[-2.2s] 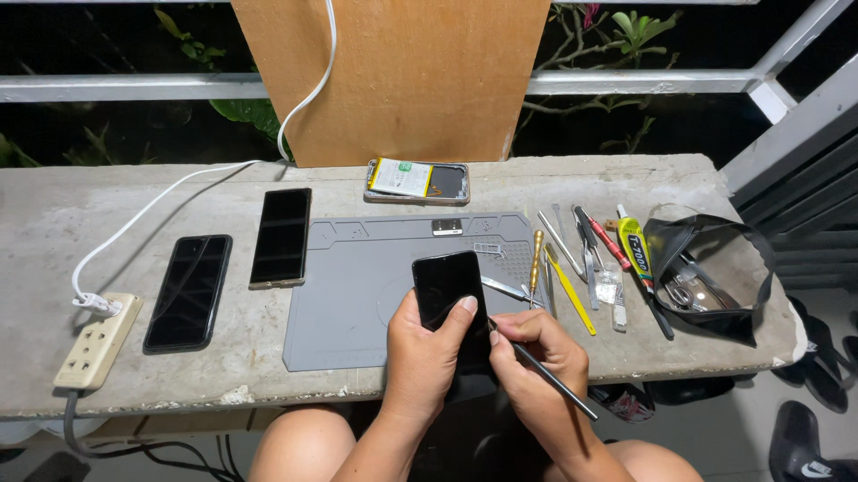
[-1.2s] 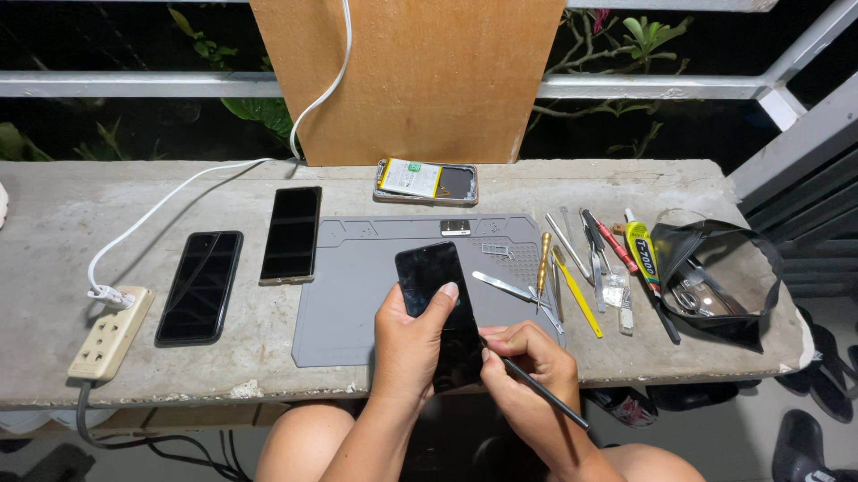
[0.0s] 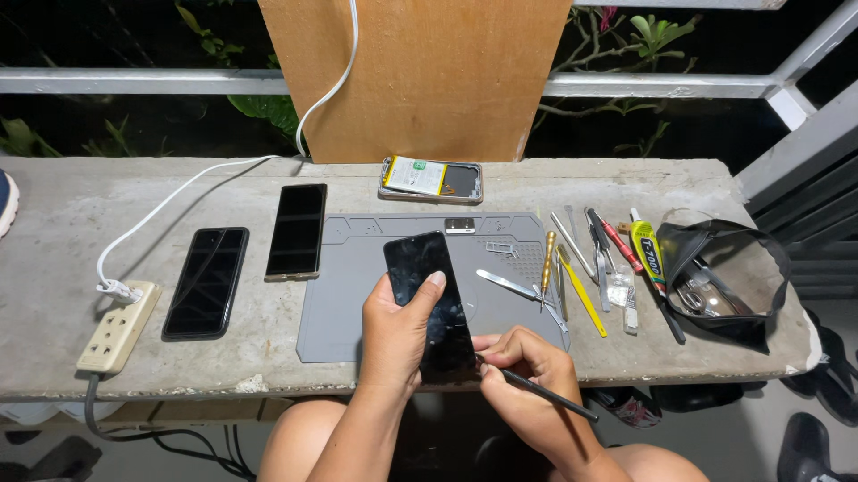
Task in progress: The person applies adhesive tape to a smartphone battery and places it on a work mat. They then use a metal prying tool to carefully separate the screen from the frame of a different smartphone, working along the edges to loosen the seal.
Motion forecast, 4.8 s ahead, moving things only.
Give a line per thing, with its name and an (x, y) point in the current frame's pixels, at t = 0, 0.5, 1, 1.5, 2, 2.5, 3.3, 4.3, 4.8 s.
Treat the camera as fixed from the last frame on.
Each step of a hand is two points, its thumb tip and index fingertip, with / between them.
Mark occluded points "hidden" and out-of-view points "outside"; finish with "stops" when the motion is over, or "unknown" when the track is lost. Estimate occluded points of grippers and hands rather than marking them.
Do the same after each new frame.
black smartphone with exposed frame: (433, 305) (436, 304) (384, 275) (504, 342) (510, 345) (506, 344) (482, 328) stops
black-handled metal prying tool: (539, 390) (543, 385) (541, 393) (601, 357) (602, 357) (593, 360) (577, 362) (584, 368) (585, 365)
left hand: (438, 274)/(429, 277) (442, 272)/(432, 274) (379, 243)/(372, 242) (521, 318)/(516, 302) (528, 323)/(522, 303) (521, 323)/(513, 309) (494, 302)/(482, 301) stops
right hand: (487, 366)/(500, 376) (492, 365)/(503, 372) (502, 395)/(507, 393) (550, 315)/(556, 313) (551, 315)/(554, 311) (544, 318)/(547, 320) (522, 328)/(525, 331) (525, 336)/(530, 335) (525, 335)/(532, 336)

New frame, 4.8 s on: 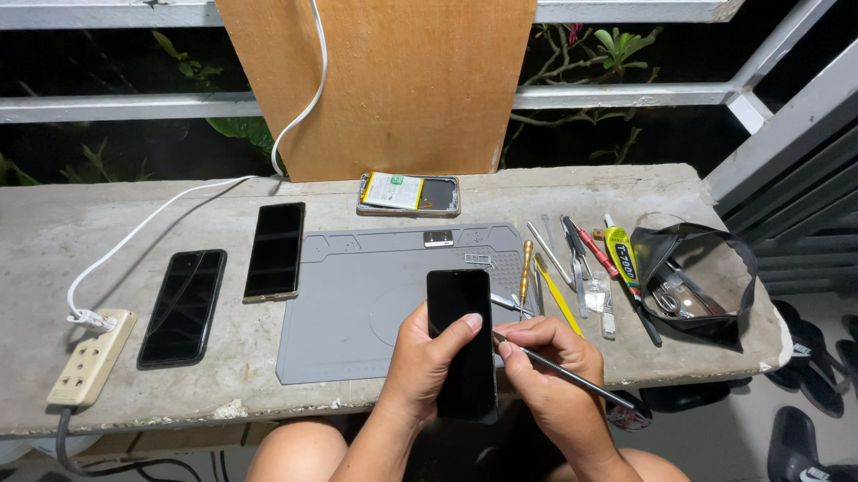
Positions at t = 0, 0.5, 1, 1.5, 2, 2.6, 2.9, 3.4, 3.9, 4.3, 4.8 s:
black smartphone with exposed frame: (464, 343) (452, 338) (448, 333) (444, 332) (443, 334) (441, 327) (438, 326) (443, 322) (453, 313) (444, 312) (446, 314)
black-handled metal prying tool: (563, 372) (546, 376) (542, 375) (540, 373) (543, 376) (543, 371) (545, 372) (540, 376) (552, 372) (538, 389) (551, 370)
left hand: (475, 319)/(467, 316) (468, 317)/(457, 310) (461, 311)/(451, 311) (456, 307)/(448, 299) (455, 309)/(444, 308) (451, 306)/(438, 309) (449, 305)/(436, 306) (450, 304)/(435, 287) (470, 315)/(413, 263) (459, 324)/(420, 290) (458, 328)/(423, 288)
right hand: (504, 345)/(511, 346) (493, 343)/(499, 349) (489, 350)/(495, 358) (486, 349)/(493, 355) (486, 353)/(494, 358) (484, 349)/(490, 352) (481, 349)/(487, 349) (481, 347)/(486, 350) (499, 337)/(502, 339) (488, 338)/(494, 348) (490, 345)/(492, 344)

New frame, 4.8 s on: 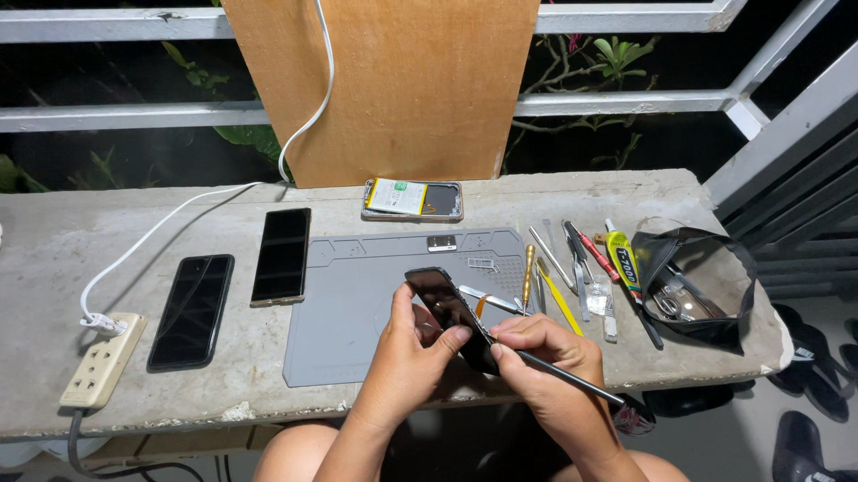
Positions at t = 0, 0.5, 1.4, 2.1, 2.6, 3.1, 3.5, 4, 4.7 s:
black smartphone with exposed frame: (452, 317) (452, 318) (444, 324) (442, 325) (435, 329) (427, 325) stops
black-handled metal prying tool: (556, 372) (555, 375) (543, 385) (518, 400) (517, 410) (495, 430) (482, 433) (480, 428) (507, 402)
left hand: (463, 331)/(428, 292) (467, 338)/(445, 290) (459, 342)/(437, 312) (436, 338)/(414, 272) (432, 323)/(403, 268) (425, 326)/(401, 276) (425, 326)/(400, 280) (429, 326)/(402, 283) (432, 334)/(406, 285)
right hand: (495, 348)/(498, 347) (493, 353)/(498, 354) (481, 358)/(487, 366) (470, 360)/(473, 366) (465, 368)/(468, 363) (452, 374)/(456, 376) (449, 380)/(450, 372) (457, 373)/(455, 366) (457, 369)/(462, 368)

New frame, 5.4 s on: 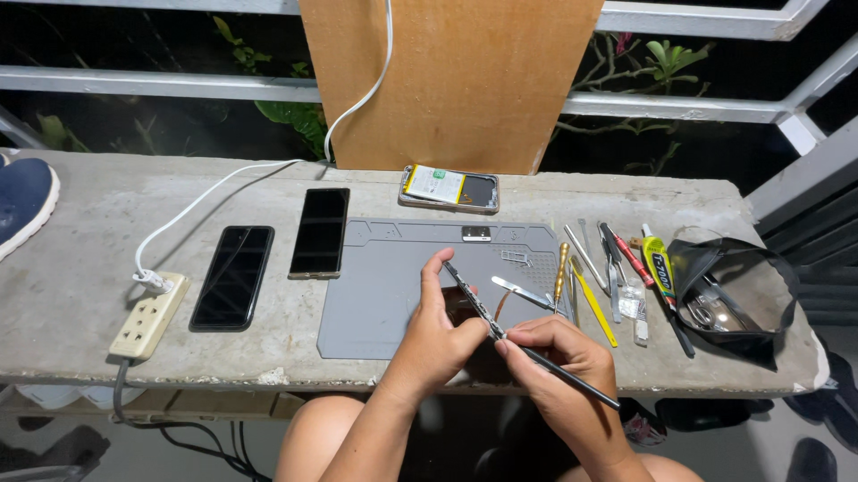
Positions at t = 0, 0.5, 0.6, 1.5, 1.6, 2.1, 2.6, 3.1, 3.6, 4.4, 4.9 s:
black smartphone with exposed frame: (473, 307) (471, 311) (469, 312) (459, 313) (458, 311) (457, 312) (458, 310) (461, 303) (480, 305) (474, 335) (466, 297)
black-handled metal prying tool: (559, 372) (537, 387) (540, 387) (535, 403) (534, 403) (535, 393) (538, 392) (543, 392) (564, 382) (554, 394) (551, 355)
left hand: (477, 322)/(453, 252) (478, 314)/(445, 258) (471, 317)/(444, 258) (453, 315)/(421, 254) (452, 317)/(420, 252) (451, 318)/(421, 253) (452, 319)/(421, 252) (465, 318)/(428, 229) (476, 327)/(462, 236) (491, 390)/(475, 301) (482, 320)/(433, 239)
right hand: (503, 348)/(506, 343) (494, 349)/(499, 348) (494, 350)/(499, 346) (493, 366)/(500, 360) (492, 364)/(499, 358) (486, 360)/(499, 363) (485, 362)/(501, 364) (491, 361)/(498, 354) (503, 354)/(515, 344) (493, 370)/(493, 365) (501, 332)/(505, 317)

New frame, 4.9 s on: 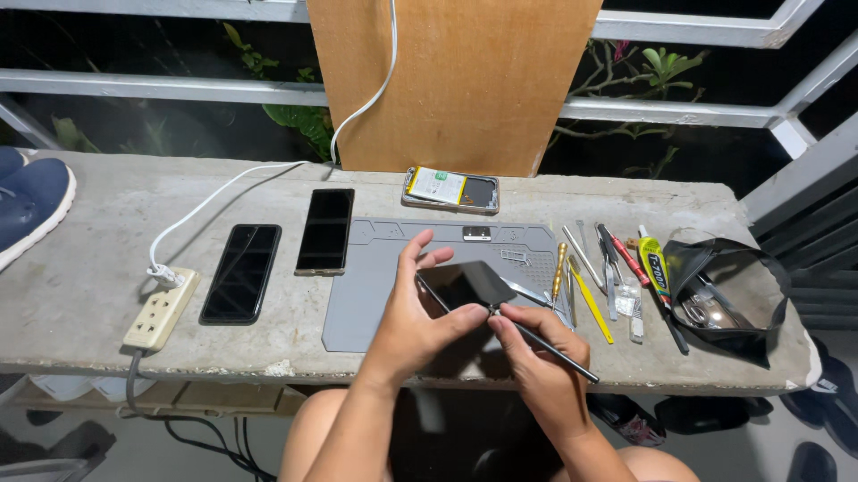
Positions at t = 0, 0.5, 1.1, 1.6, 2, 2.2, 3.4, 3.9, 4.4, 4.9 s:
black smartphone with exposed frame: (464, 291) (461, 286) (457, 292) (453, 291) (456, 289) (455, 286) (448, 292) (465, 305) stops
black-handled metal prying tool: (546, 347) (542, 364) (544, 353) (534, 365) (534, 369) (534, 365) (492, 383) (506, 402) stops
left hand: (478, 312)/(432, 235) (480, 311)/(449, 242) (468, 306)/(443, 249) (463, 297)/(438, 248) (469, 302)/(432, 233) (475, 315)/(423, 228) (457, 318)/(428, 232) (479, 334)/(472, 252) (485, 339)/(477, 261) (475, 338)/(477, 258)
right hand: (497, 325)/(502, 310) (496, 335)/(498, 320) (496, 328)/(497, 333) (490, 339)/(494, 339) (489, 340)/(496, 338) (489, 339)/(498, 333) (470, 352)/(478, 345) (486, 359)/(493, 360) (488, 363)/(495, 369) (490, 366)/(498, 371)

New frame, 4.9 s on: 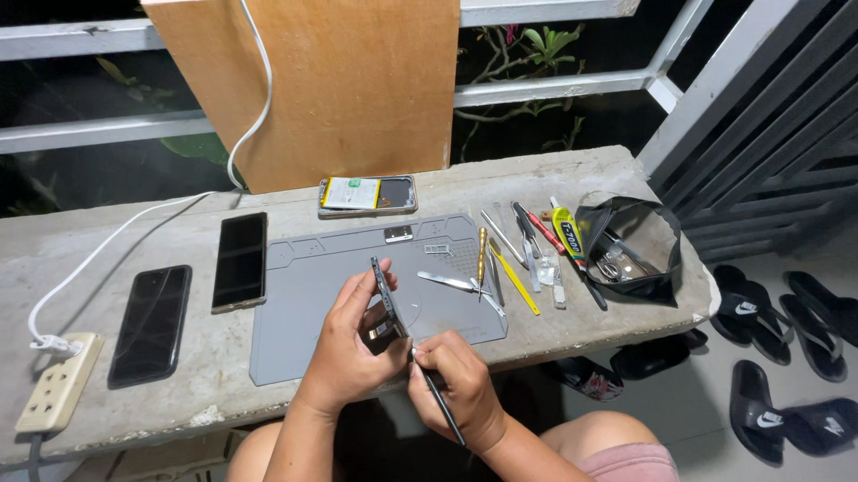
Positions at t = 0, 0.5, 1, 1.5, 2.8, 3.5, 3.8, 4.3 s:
black smartphone with exposed frame: (386, 308) (384, 316) (391, 297) (397, 291) (392, 305) (381, 294) (377, 296) (377, 285)
black-handled metal prying tool: (438, 398) (460, 391) (472, 367) (473, 365) (469, 375) (462, 378) (462, 378) (469, 371)
left hand: (402, 339)/(389, 260) (413, 339)/(372, 278) (419, 325)/(388, 289) (427, 326)/(392, 289) (419, 332)/(391, 302) (414, 318)/(398, 298) (400, 319)/(395, 310) (396, 300)/(401, 292)
right hand: (418, 364)/(425, 367) (422, 393)/(421, 358) (431, 348)/(429, 342) (431, 342)/(428, 334) (426, 353)/(424, 349) (421, 353)/(421, 348) (418, 359)/(419, 351) (419, 346)/(420, 332)

